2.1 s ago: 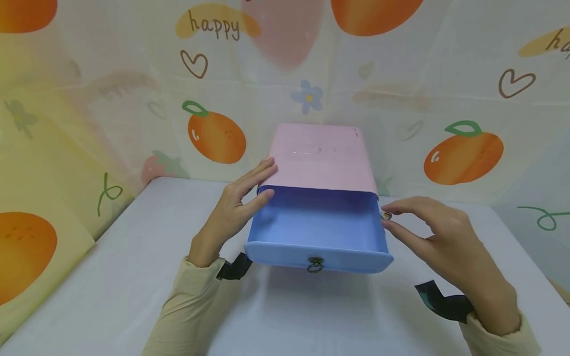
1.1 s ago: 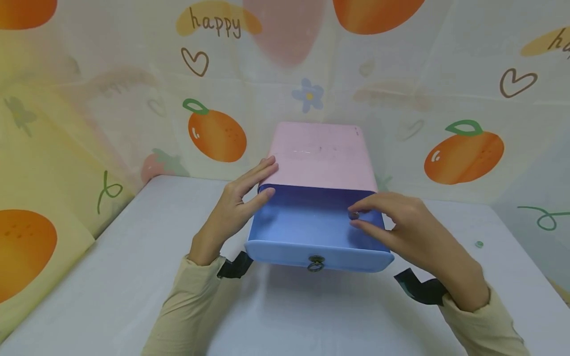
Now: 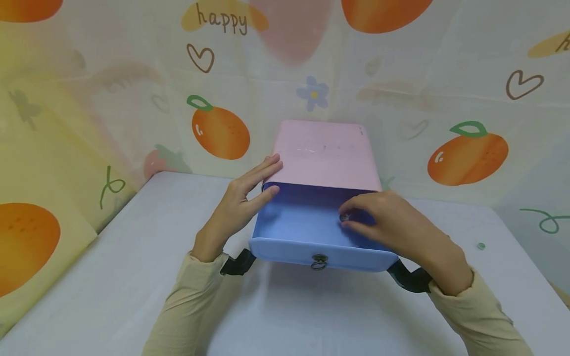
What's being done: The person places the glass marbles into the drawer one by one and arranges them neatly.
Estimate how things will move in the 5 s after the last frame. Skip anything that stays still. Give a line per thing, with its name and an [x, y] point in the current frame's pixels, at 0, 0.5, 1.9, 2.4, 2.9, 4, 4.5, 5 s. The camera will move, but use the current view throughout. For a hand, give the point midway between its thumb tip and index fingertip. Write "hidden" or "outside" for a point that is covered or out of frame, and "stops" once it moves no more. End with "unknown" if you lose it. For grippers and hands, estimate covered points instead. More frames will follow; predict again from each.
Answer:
right hand: [337, 221] [337, 223] [379, 222] [395, 228] [400, 227] [412, 223] [417, 222] [420, 222]

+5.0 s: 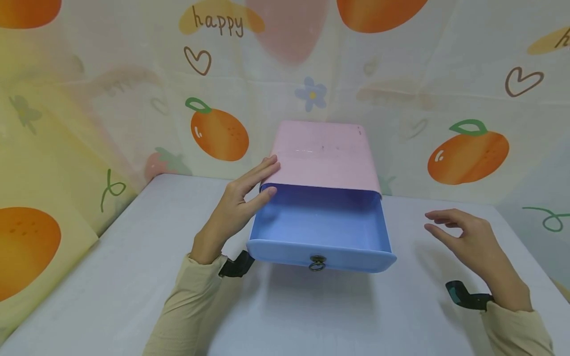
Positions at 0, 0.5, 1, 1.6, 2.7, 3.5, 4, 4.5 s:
right hand: [420, 222] [424, 224] [429, 227] [432, 234] [435, 239] [435, 241] [434, 245] [436, 248]

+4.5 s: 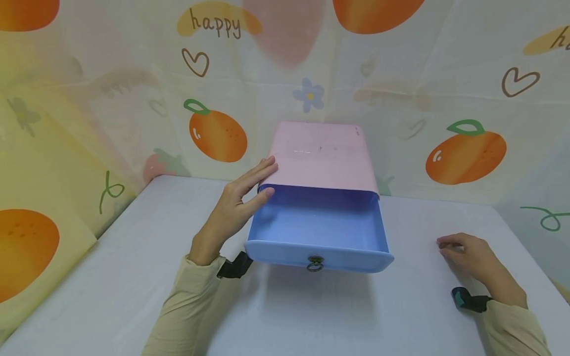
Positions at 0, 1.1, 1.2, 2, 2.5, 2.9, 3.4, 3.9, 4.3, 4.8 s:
amber glass marble: [442, 245] [440, 240] [439, 239] [433, 231] [428, 228] [425, 226] [422, 224] [420, 223] [417, 222] [414, 221]
right hand: [434, 248] [430, 242] [429, 242] [422, 234] [418, 230] [416, 228] [414, 226] [411, 225] [406, 224] [403, 225]

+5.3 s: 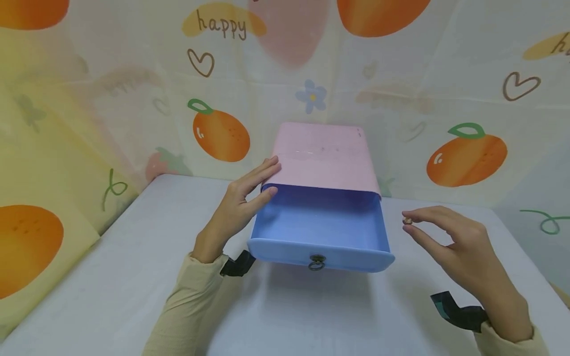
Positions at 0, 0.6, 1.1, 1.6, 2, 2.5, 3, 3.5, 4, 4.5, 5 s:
amber glass marble: [407, 221] [389, 211] [373, 206] [360, 208] [353, 208] [345, 210] [340, 215] [339, 219] [339, 220] [329, 244] [329, 244]
right hand: [399, 225] [379, 215] [363, 210] [354, 215] [348, 215] [339, 216] [334, 220] [333, 222] [333, 224] [337, 221] [354, 219]

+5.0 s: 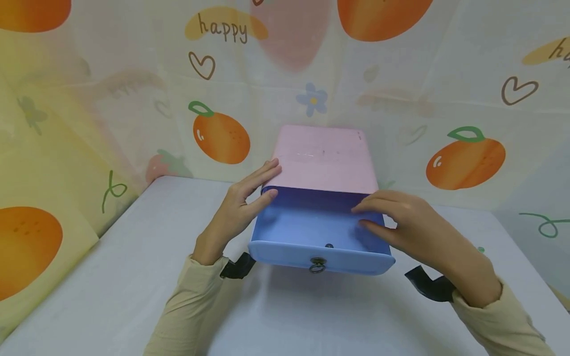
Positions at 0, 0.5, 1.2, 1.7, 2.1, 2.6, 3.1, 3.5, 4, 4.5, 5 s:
right hand: [355, 221] [367, 221] [401, 230] [413, 234] [423, 236] [434, 234] [446, 231] [450, 232] [450, 236] [455, 239] [460, 244]

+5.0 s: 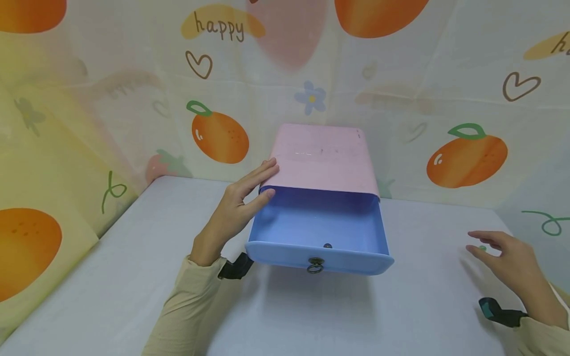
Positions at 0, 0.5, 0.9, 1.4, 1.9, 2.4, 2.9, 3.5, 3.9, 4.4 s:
green glass marble: [483, 248] [483, 248] [483, 248] [483, 248] [483, 248] [483, 248] [482, 254] [475, 258] [473, 259] [468, 255]
right hand: [461, 243] [465, 245] [466, 246] [470, 246] [469, 249] [475, 252] [471, 254] [464, 259] [462, 259] [456, 254]

